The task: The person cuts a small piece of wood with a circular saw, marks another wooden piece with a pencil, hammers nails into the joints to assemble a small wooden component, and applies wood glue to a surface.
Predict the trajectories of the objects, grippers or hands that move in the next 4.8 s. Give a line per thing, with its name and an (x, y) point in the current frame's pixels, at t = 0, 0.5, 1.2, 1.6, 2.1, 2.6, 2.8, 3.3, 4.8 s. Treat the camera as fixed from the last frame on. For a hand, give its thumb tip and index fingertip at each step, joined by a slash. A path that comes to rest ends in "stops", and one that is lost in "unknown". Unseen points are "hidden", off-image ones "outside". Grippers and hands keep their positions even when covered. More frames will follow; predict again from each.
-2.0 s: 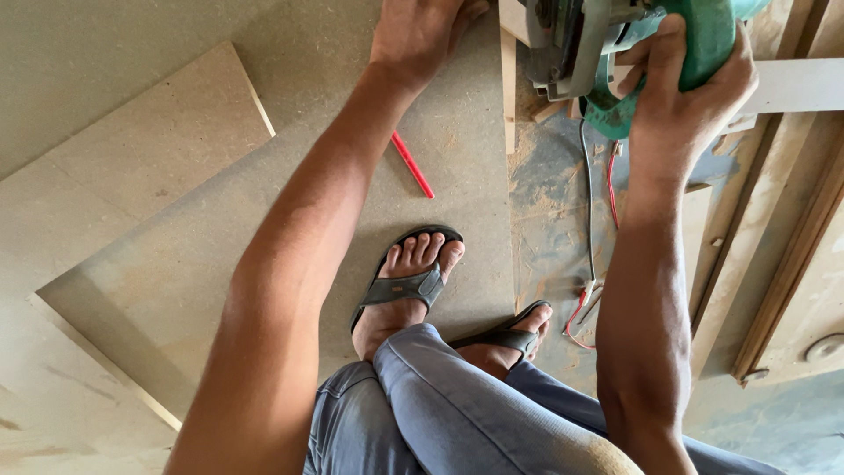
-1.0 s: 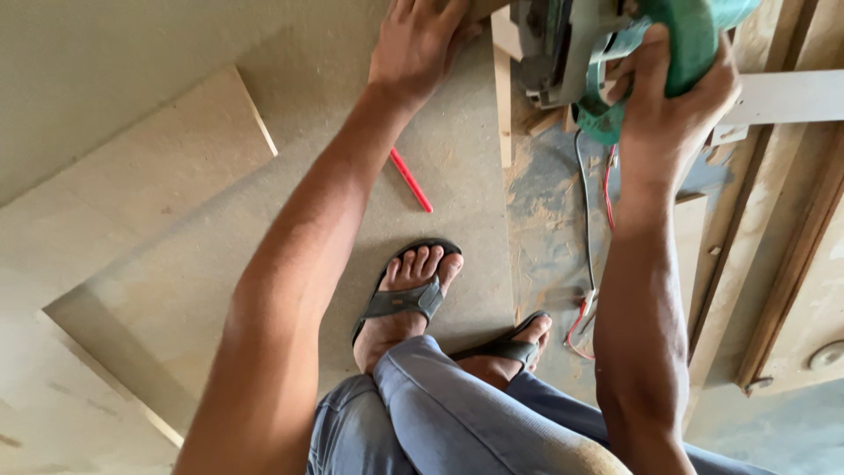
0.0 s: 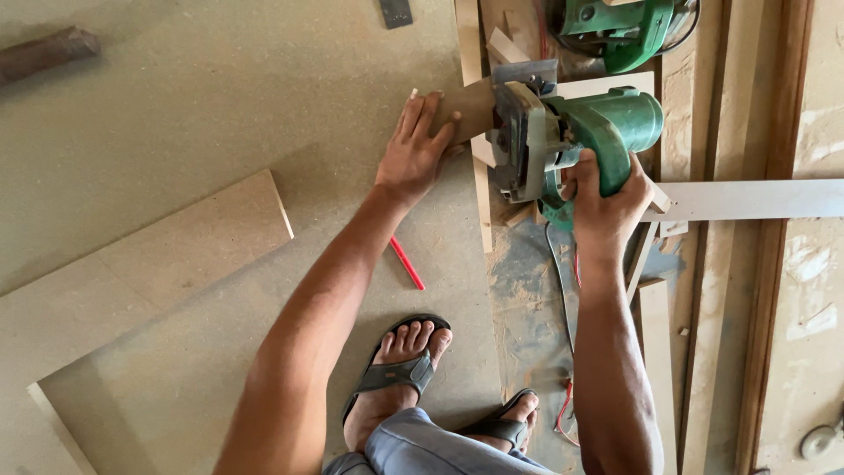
green circular saw: (570, 137) (567, 133) (568, 127) (567, 121) (564, 113) (563, 103) (564, 92) (570, 70) (577, 89)
small rectangular wood piece: (462, 112) (459, 109) (463, 111) (458, 110) (455, 106) (468, 98) (483, 93) (496, 84) (527, 51)
left hand: (463, 149)/(457, 116) (461, 149)/(455, 112) (461, 148)/(455, 112) (460, 147)/(452, 112) (457, 146)/(450, 111) (454, 142)/(448, 110) (446, 135)/(444, 103) (446, 125)/(439, 88) (449, 130)/(442, 97)
right hand: (585, 149)/(583, 159) (582, 144)/(579, 152) (583, 136)/(579, 148) (580, 130)/(576, 137) (579, 121)/(575, 132) (578, 110)/(575, 124) (578, 107)/(574, 115) (581, 83)/(581, 92) (610, 95)/(599, 98)

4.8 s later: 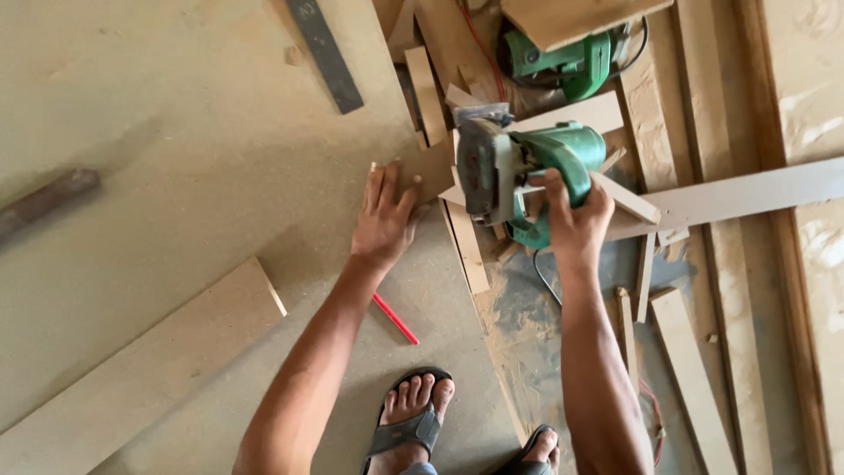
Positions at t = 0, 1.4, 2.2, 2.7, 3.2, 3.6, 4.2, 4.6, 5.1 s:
green circular saw: (525, 169) (651, 284) stops
small rectangular wood piece: (426, 173) (345, 433) (266, 445) (215, 458) (193, 422) (193, 422) (196, 371) (180, 360) (170, 358)
red carpenter pencil: (394, 318) (394, 318) (394, 318) (394, 318) (394, 318) (399, 307) (406, 291) (400, 284) (381, 282)
L-shaped MDF board: (82, 422) (82, 422) (82, 422) (82, 422) (115, 432) (140, 405) (160, 377) (173, 376) (173, 376)
left hand: (426, 208)/(416, 181) (283, 294)/(339, 264) (258, 328)/(301, 305) (282, 313)/(283, 319) (285, 377)/(243, 313) (305, 337)/(266, 289) (342, 301)/(318, 271) (339, 295)/(311, 271) (339, 294)/(311, 271)
right hand: (552, 173)/(546, 175) (736, 345)/(723, 326) (453, 294)/(455, 273) (323, 350)/(328, 317) (348, 326)/(349, 306) (412, 298)/(408, 283) (360, 287)/(347, 267) (364, 287)/(346, 267) (355, 285)/(342, 266)

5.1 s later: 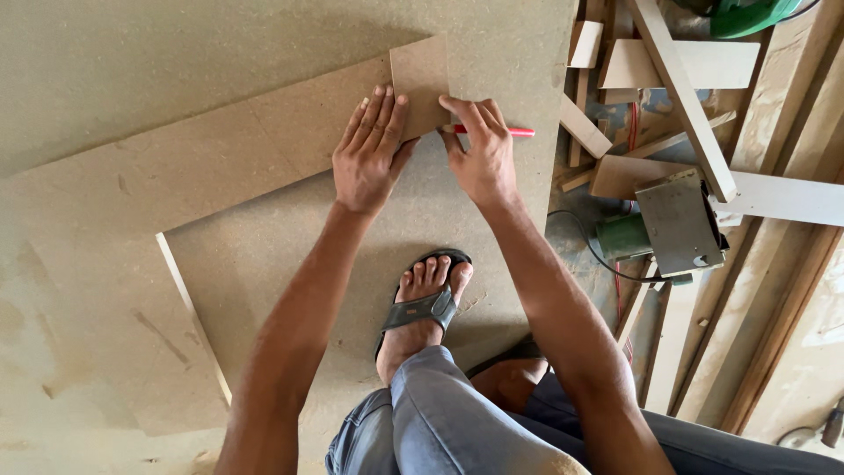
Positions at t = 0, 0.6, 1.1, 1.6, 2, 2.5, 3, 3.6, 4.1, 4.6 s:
small rectangular wood piece: (421, 86) (459, 68) (527, 32) (539, 23) (534, 21) (527, 29) (518, 37) (538, 31) (540, 25) (532, 19)
red carpenter pencil: (491, 131) (490, 142) (489, 152) (488, 146) (488, 145) (537, 160) (534, 134) (493, 165) (526, 159) (536, 134)
right hand: (445, 130)/(446, 98) (455, 130)/(461, 116) (450, 122)/(459, 114) (449, 119)/(459, 112) (446, 117)/(458, 109) (468, 120)/(459, 92) (449, 129)/(449, 103) (445, 137)/(460, 109) (450, 131)/(450, 88) (456, 129)/(449, 90)

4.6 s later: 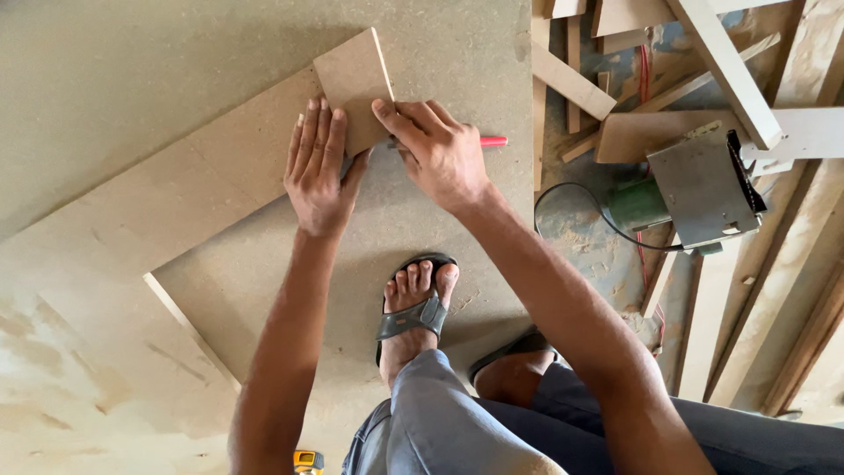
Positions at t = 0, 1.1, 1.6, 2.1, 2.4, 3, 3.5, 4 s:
red carpenter pencil: (484, 141) (484, 143) (452, 148) (408, 84) (405, 74) (440, 41) stops
left hand: (368, 142)/(340, 109) (380, 144)/(339, 108) (387, 134)/(376, 115) stops
right hand: (401, 138)/(380, 102) (404, 135)/(385, 100) (408, 142)/(385, 101) (378, 66)/(385, 38) (381, 65)/(383, 17) (367, 67)/(356, 38) (377, 63)/(368, 32) (375, 62)/(368, 34)

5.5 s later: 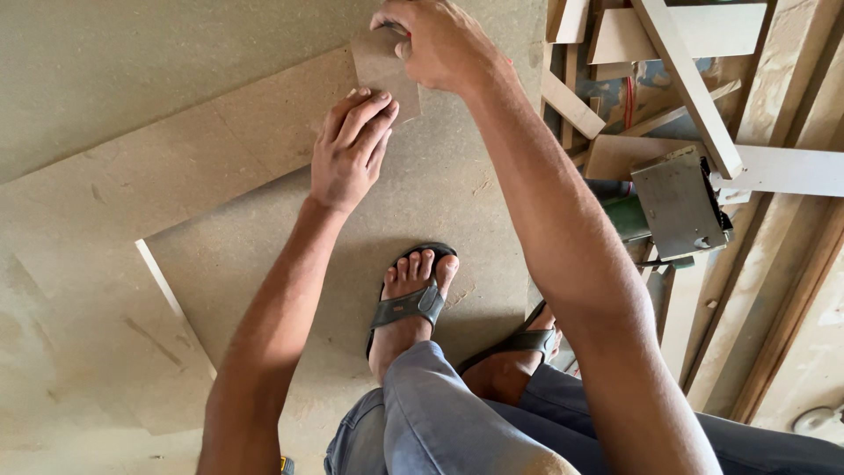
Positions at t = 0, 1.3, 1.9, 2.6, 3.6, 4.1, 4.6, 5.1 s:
small rectangular wood piece: (385, 75) (386, 67) (383, 71) (377, 66) (370, 56) (370, 53) (381, 70) (391, 86)
red carpenter pencil: hidden hidden (431, 127) (429, 87) (456, 101) (454, 99) (466, 59) (442, 133)
left hand: (392, 127)/(396, 106) (399, 125)/(398, 103) (394, 126)/(394, 104) (399, 122)/(393, 103) (396, 127)/(392, 109) (394, 126)/(389, 109) (395, 125)/(390, 105) (411, 170)/(396, 121)
right hand: (401, 46)/(380, 25) (404, 40)/(429, 15) (417, 113)/(420, 99) (410, 67)/(411, 44) (346, 60)/(412, 25) (346, 60)/(411, 26) (463, 78)/(465, 31) (431, 89)/(421, 60)

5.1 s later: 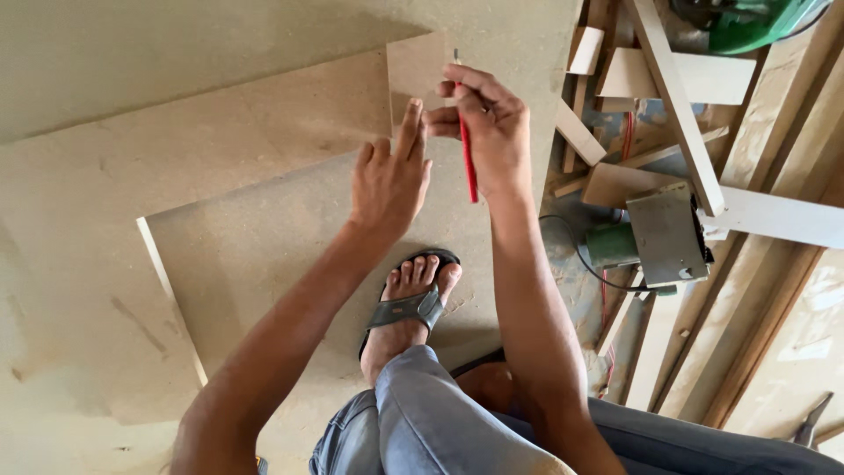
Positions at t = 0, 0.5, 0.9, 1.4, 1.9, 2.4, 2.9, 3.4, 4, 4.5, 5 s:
small rectangular wood piece: (418, 84) (417, 72) (427, 74) (422, 73) (424, 73) (425, 70) (428, 69) (422, 72) (339, 134) (255, 137) hidden
red carpenter pencil: (467, 135) (460, 134) (455, 146) (452, 139) (452, 139) (462, 134) (456, 135) (476, 125) (401, 86) outside outside
L-shaped MDF board: (166, 158) (166, 158) (166, 158) (166, 158) (166, 158) (166, 158) (166, 158) (166, 158) (166, 158) (110, 259) outside
left hand: (425, 167)/(416, 118) (408, 167)/(423, 116) (420, 177)/(421, 160) (419, 180)/(424, 164) (422, 179)/(424, 161) (420, 173)/(428, 150) (424, 175)/(424, 159) (417, 166)/(433, 121) (404, 199)/(390, 148) (224, 223)/(227, 223) outside/(33, 233)
right hand: (461, 92)/(454, 63) (437, 95)/(427, 73) (418, 101)/(422, 100) (422, 100)/(425, 97) (417, 98)/(418, 103) (423, 98)/(426, 104) (421, 95)/(423, 98) (444, 88)/(444, 86) (348, 62)/(345, 53) outside (66, 8)/outside

